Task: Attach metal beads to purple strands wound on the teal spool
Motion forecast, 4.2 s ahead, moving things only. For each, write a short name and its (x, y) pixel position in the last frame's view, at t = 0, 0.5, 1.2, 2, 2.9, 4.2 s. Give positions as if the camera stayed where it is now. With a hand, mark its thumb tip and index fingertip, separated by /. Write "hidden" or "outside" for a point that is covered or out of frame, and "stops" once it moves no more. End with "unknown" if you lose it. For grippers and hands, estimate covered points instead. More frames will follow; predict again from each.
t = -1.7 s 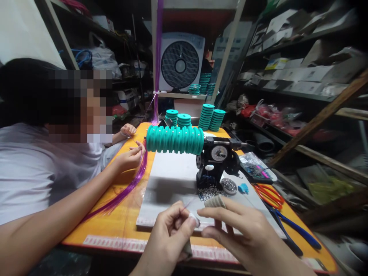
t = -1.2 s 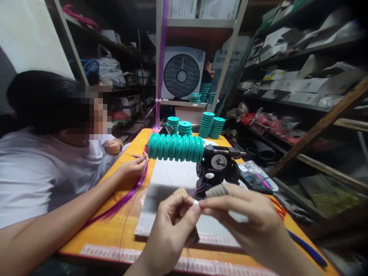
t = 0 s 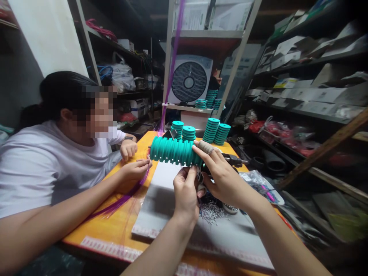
thin purple strand: (190, 168) (189, 169) (176, 180) (165, 214) (174, 220) (174, 170)
left hand: (198, 165)/(195, 172) (197, 167)/(194, 173) (182, 181)/(191, 178) (176, 217)/(194, 227) (175, 219)/(176, 236) (186, 171)/(184, 178)
right hand: (207, 170)/(193, 147) (194, 163)/(190, 138) (194, 162)/(187, 139) (189, 176)/(182, 168) (188, 229)/(184, 227) (197, 174)/(189, 143)

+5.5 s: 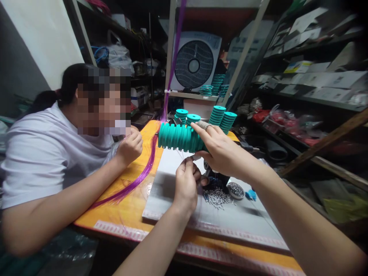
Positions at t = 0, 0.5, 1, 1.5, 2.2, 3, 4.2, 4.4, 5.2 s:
thin purple strand: (187, 158) (181, 195) (187, 199) (188, 199) (186, 191) (188, 156) (178, 191) (181, 199) (187, 198)
left hand: (194, 157)/(198, 159) (184, 196)/(195, 190) (191, 206)/(201, 203) (191, 203)/(190, 212) (190, 191)/(185, 202) (194, 155)/(193, 159) (185, 201)/(197, 195) (193, 211)/(206, 219) (189, 203)/(188, 212)
right hand: (198, 150)/(192, 124) (185, 199)/(176, 192) (195, 197)/(191, 201) (203, 202)/(200, 204) (204, 203)/(187, 195) (200, 159)/(193, 129) (182, 192)/(174, 190) (186, 197)/(181, 199) (201, 200)/(192, 201)

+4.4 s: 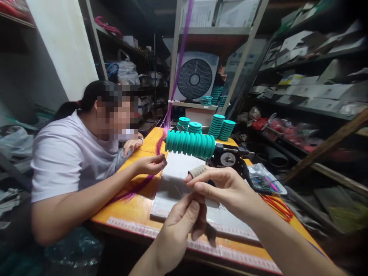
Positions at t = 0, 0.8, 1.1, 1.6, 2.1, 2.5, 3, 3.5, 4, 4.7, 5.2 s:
thin purple strand: (189, 189) (192, 191) (194, 192) (187, 185) (185, 162) (186, 156) (186, 158) (186, 156) (187, 156) (172, 174) (184, 182)
left hand: (198, 199)/(208, 207) (194, 195)/(194, 204) (197, 196)/(198, 207) (190, 187)/(189, 199) (191, 164)/(192, 171) (191, 156)/(190, 160) (190, 157)/(190, 162) (190, 155)/(191, 160) (191, 155)/(190, 162) (178, 173)/(188, 171) (188, 184)/(193, 192)
right hand: (193, 185)/(189, 188) (204, 190)/(197, 193) (204, 196)/(199, 193) (200, 191)/(188, 189) (201, 159)/(194, 135) (201, 159)/(191, 135) (195, 157)/(190, 135) (198, 157)/(189, 136) (192, 150)/(191, 134) (190, 145)/(185, 139) (192, 179)/(186, 183)

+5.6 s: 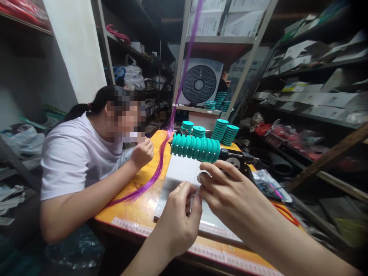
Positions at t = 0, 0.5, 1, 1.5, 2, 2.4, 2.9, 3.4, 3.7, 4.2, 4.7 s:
thin purple strand: (197, 188) (192, 185) (192, 181) (186, 159) (186, 156) (186, 158) (185, 157) (173, 175) (185, 177) (182, 178) (183, 184)
left hand: (199, 191)/(198, 204) (195, 187)/(194, 200) (196, 185)/(196, 197) (192, 162)/(194, 171) (191, 155)/(193, 162) (192, 157)/(190, 163) (189, 156)/(190, 162) (181, 175)/(190, 172) (187, 182)/(192, 191) (184, 180)/(188, 188) (187, 187)/(183, 199)
right hand: (207, 191)/(204, 193) (207, 192)/(192, 187) (206, 187)/(192, 181) (206, 156)/(196, 145) (198, 162)/(192, 138) (191, 155)/(191, 139) (190, 151)/(190, 135) (181, 177)/(174, 175) (189, 176)/(185, 176) (187, 181)/(182, 181) (191, 189)/(188, 189)

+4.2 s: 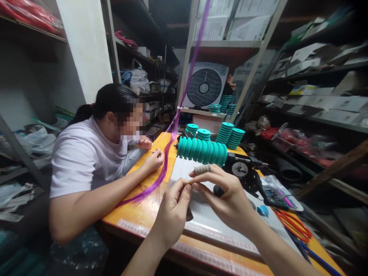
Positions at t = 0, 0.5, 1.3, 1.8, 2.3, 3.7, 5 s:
thin purple strand: (190, 182) (191, 188) (189, 177) (188, 167) (186, 159) (187, 188) (189, 194)
left hand: (192, 184)/(196, 192) (194, 191)/(191, 203) (195, 177)/(191, 186) unknown
right hand: (195, 184)/(190, 185) (199, 193)/(195, 193) (204, 173)/(195, 169) (201, 155)/(196, 138) (193, 157)/(197, 136) (194, 189)/(190, 189) (201, 202)/(190, 196)

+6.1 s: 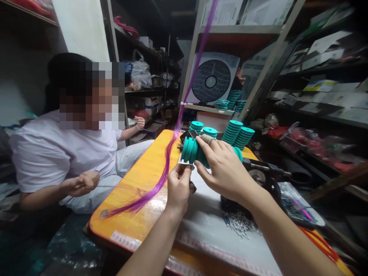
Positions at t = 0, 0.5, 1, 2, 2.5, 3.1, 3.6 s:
thin purple strand: (186, 166) (186, 166) (172, 183) (189, 213) (187, 210) (186, 207) (178, 170)
left hand: (193, 164)/(190, 171) (193, 164)/(189, 171) (178, 184)/(186, 179) (192, 218)/(189, 229) (190, 214)/(184, 228) (189, 213)/(183, 214) (186, 174)/(180, 182)
right hand: (197, 161)/(198, 137) (192, 159)/(197, 136) (207, 166)/(199, 148) (203, 218)/(197, 216) (201, 219)/(188, 210) (198, 215)/(186, 213) (196, 163)/(187, 145)

